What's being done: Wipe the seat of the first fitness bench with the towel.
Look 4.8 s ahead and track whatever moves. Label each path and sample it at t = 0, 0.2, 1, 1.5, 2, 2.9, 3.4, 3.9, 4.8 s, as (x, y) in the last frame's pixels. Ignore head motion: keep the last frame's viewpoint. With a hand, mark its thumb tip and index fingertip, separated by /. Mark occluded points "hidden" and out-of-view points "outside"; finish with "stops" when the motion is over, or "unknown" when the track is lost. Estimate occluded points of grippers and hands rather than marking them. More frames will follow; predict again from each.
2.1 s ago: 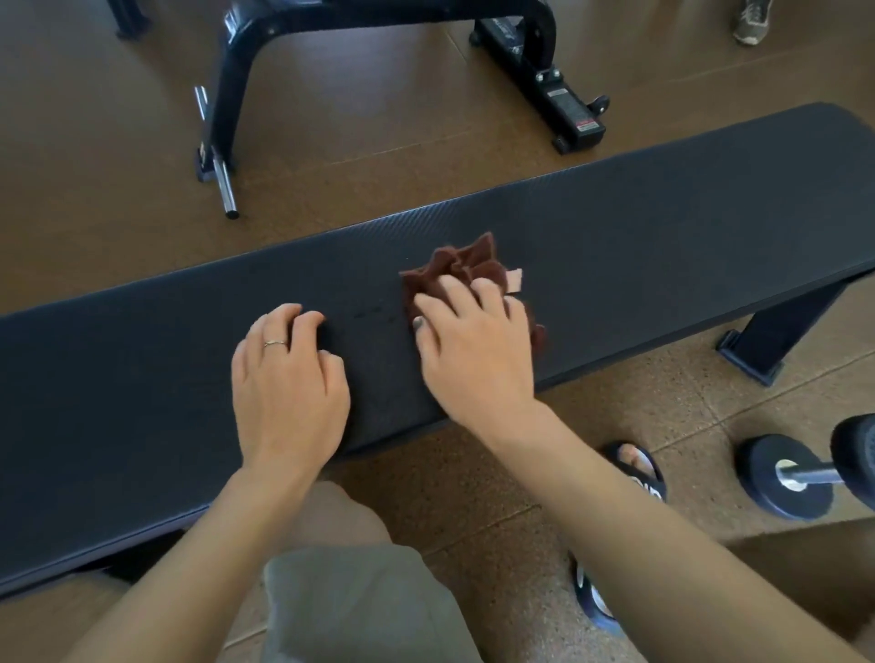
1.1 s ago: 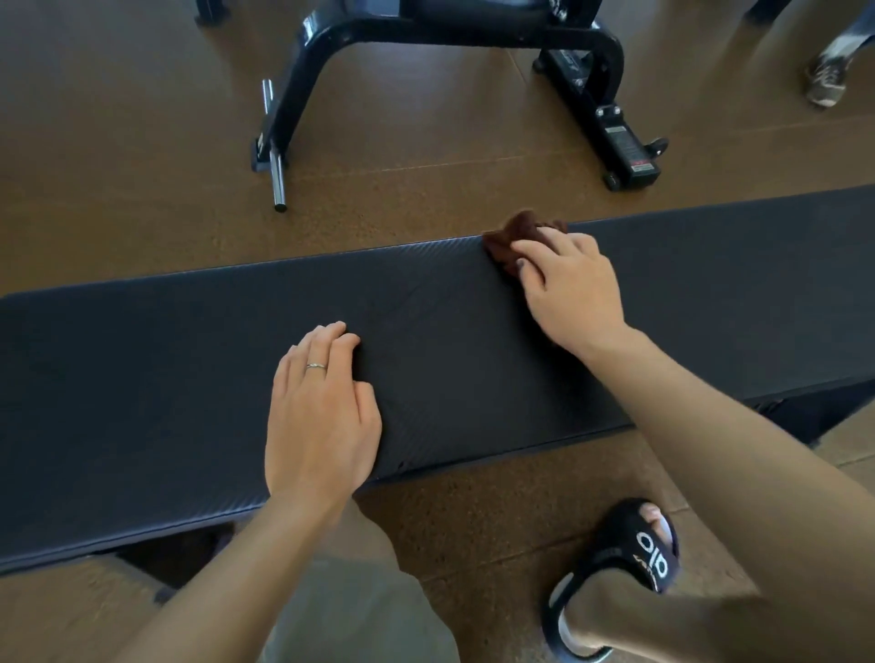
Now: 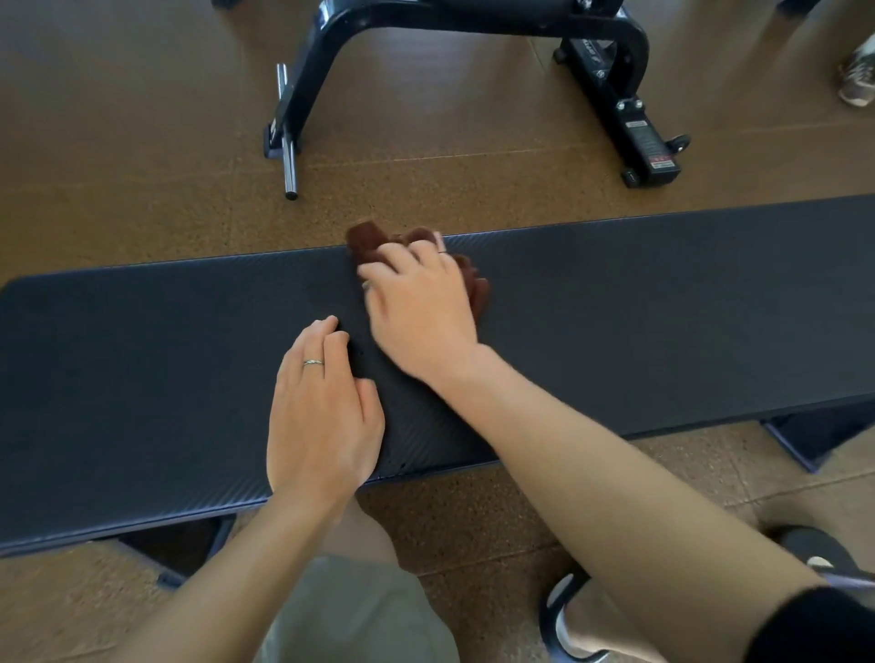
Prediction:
brown towel: (414, 262) (470, 238) (616, 279) (687, 346) (580, 345) (640, 252) (631, 252) (534, 338) (478, 328)
left hand: (345, 378)/(340, 349) (345, 377)/(340, 348) (347, 377)/(342, 344) (342, 378)/(340, 342) (343, 379)/(340, 341) (339, 375)/(341, 342) (338, 375)/(339, 341) (339, 373)/(342, 340) (221, 413)/(221, 376)
right hand: (380, 287)/(377, 283) (478, 252)/(469, 246) (577, 295)/(574, 287) (659, 374)/(655, 350) (582, 385)/(570, 362) (622, 254)/(620, 248) (630, 272)/(617, 259) (546, 380)/(529, 352) (456, 365)/(451, 337)

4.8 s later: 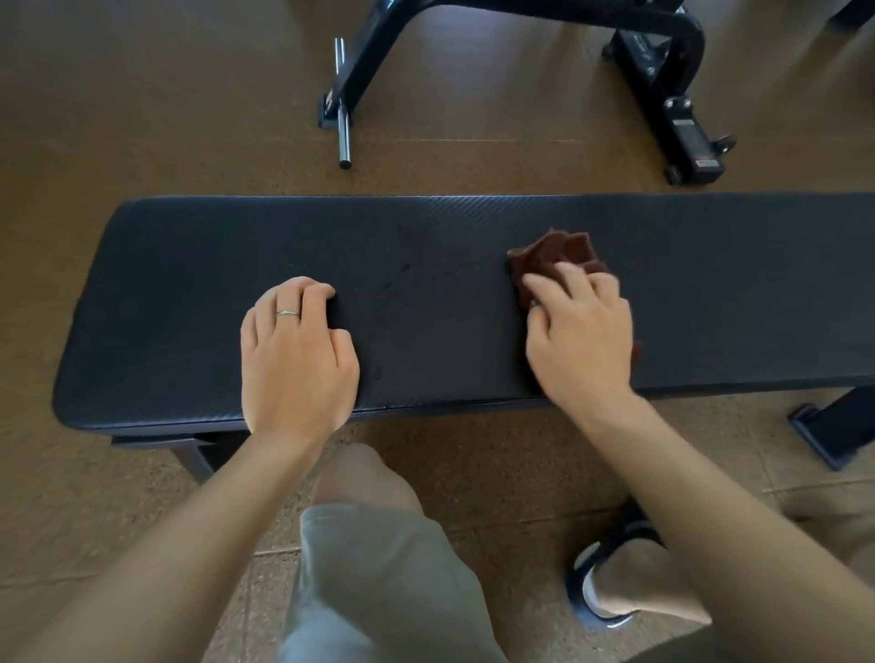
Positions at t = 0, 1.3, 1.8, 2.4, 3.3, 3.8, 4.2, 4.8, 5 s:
brown towel: (563, 273) (587, 198) (547, 199) (373, 198) (539, 184) (419, 215) (402, 263) (365, 331) (437, 323)
left hand: (325, 329)/(321, 298) (321, 328)/(324, 299) (325, 327)/(327, 297) (324, 329)/(326, 301) (322, 327)/(325, 299) (318, 329)/(324, 301) (196, 333)/(172, 301) stops
right hand: (541, 305)/(533, 284) (560, 202)/(552, 195) (559, 226)/(535, 216) (359, 213)/(348, 205) (538, 190)/(533, 188) (392, 250)/(389, 239) (393, 302)/(376, 288) (376, 387)/(347, 372) (444, 378)/(413, 364)

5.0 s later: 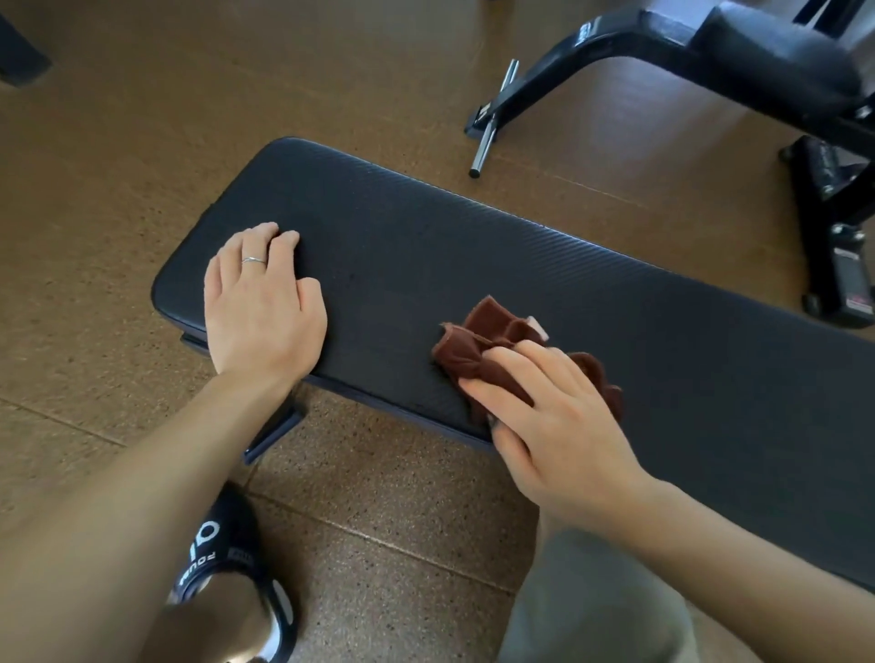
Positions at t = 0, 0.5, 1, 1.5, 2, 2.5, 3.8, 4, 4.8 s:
brown towel: (511, 355) (444, 341) (326, 271) (315, 335) (412, 368) (285, 316) (202, 247) (270, 161) (497, 228)
left hand: (289, 275)/(280, 237) (224, 258)/(205, 217) (202, 257)/(184, 227) (164, 251)/(188, 234) (149, 278)/(185, 257) (111, 296)/(174, 267) (144, 287)/(177, 272) (142, 291)/(175, 261) (244, 272)/(234, 243)
right hand: (497, 414)/(470, 385) (441, 404)/(411, 381) (316, 316)/(295, 302) (308, 392)/(275, 370) (428, 426)/(384, 407) (311, 366)/(268, 348) (194, 255)/(181, 269) (266, 151)/(261, 157) (492, 235)/(479, 224)

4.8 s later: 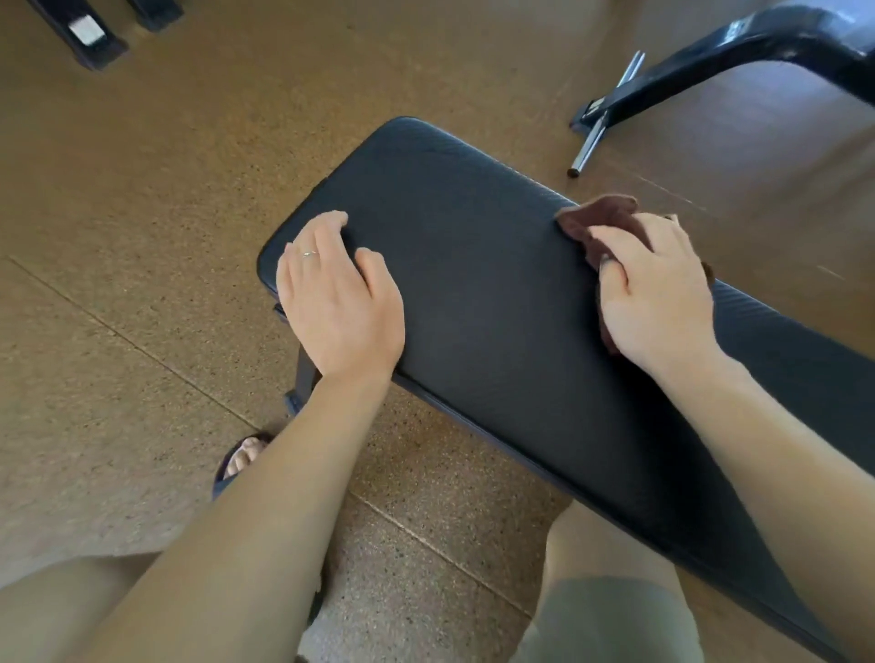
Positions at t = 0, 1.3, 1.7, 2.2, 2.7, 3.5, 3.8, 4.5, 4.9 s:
brown towel: (618, 249) (645, 242) (553, 201) (645, 253) (620, 243) (590, 216) (471, 159) (331, 289) (397, 335)
left hand: (350, 256)/(342, 224) (348, 264)/(351, 231) (352, 266)/(356, 231) (351, 269)/(359, 234) (352, 266)/(358, 234) (239, 248)/(229, 222) (252, 260)/(282, 239) (223, 265)/(288, 242) (206, 272)/(280, 247)
right hand: (613, 256)/(596, 239) (643, 242)/(626, 225) (522, 184)/(521, 184) (620, 205)/(605, 212) (615, 215)/(606, 205) (578, 216)/(567, 204) (429, 122)/(435, 128) (340, 335)/(325, 332) (405, 405)/(396, 394)

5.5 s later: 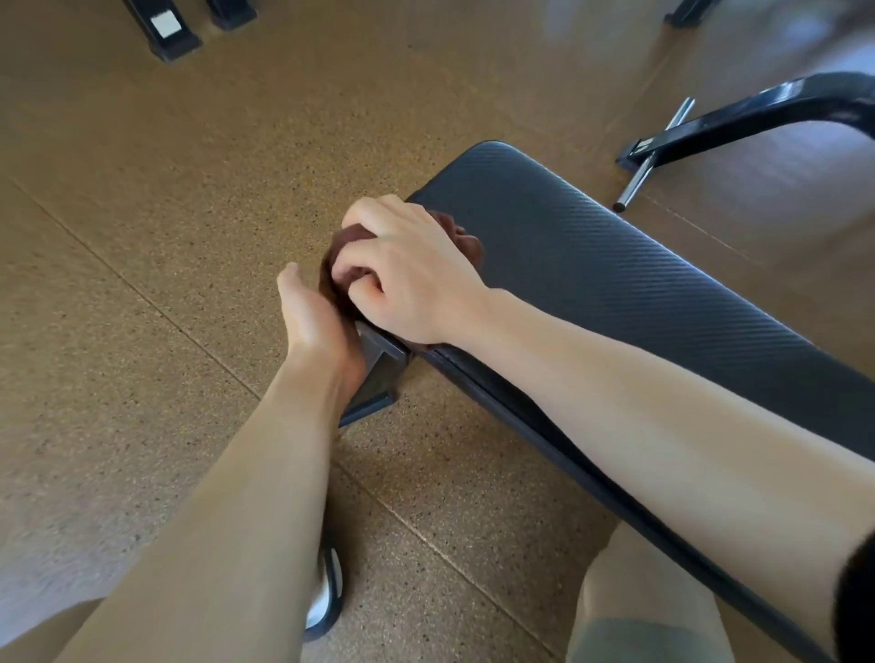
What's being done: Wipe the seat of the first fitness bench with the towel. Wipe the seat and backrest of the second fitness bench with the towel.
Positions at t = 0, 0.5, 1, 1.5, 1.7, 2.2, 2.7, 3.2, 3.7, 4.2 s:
brown towel: (386, 257) (616, 229) outside hidden hidden hidden hidden hidden outside outside
left hand: (300, 267)/(368, 251) (308, 259)/(356, 264) outside unknown
right hand: (368, 275)/(355, 292) (602, 219)/(597, 205) outside unknown

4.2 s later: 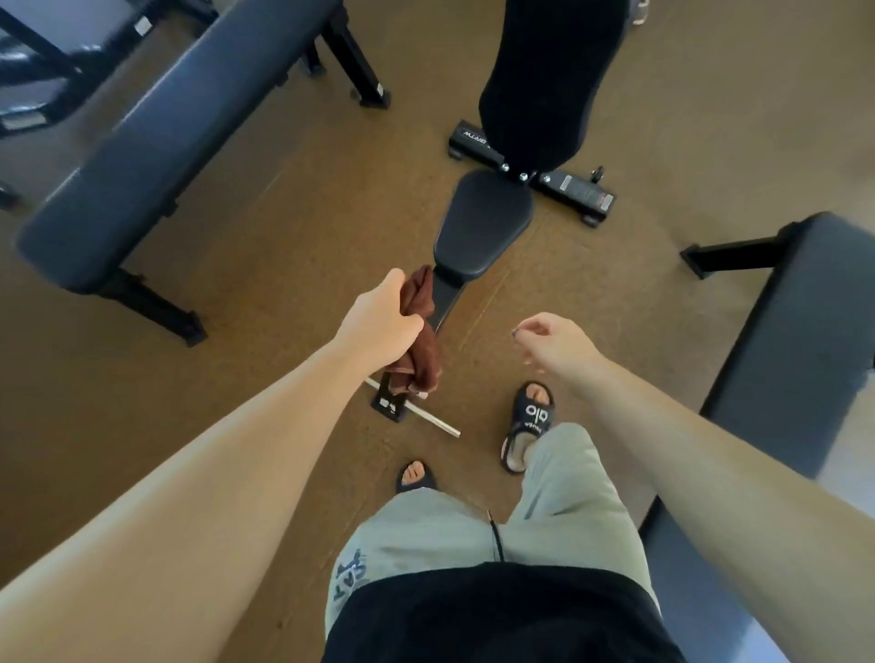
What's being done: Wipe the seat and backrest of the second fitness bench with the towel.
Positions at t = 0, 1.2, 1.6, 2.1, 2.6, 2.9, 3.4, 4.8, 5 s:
brown towel: (416, 335) (477, 221) (477, 239) (488, 202) (482, 205) (475, 232) (471, 214) (459, 229) (468, 206)
left hand: (410, 312)/(405, 300) (496, 225)/(478, 208) (497, 247)/(482, 229) (504, 205)/(494, 186) (497, 205)/(487, 188) (493, 239)/(481, 223) (481, 215)/(468, 200) (460, 224)/(447, 211) (471, 199)/(457, 187)
right hand: (512, 330)/(512, 334) (521, 206)/(535, 200) (521, 209)/(538, 207) (530, 209)/(538, 207) (528, 211)/(538, 207) (520, 218)/(536, 216) stops

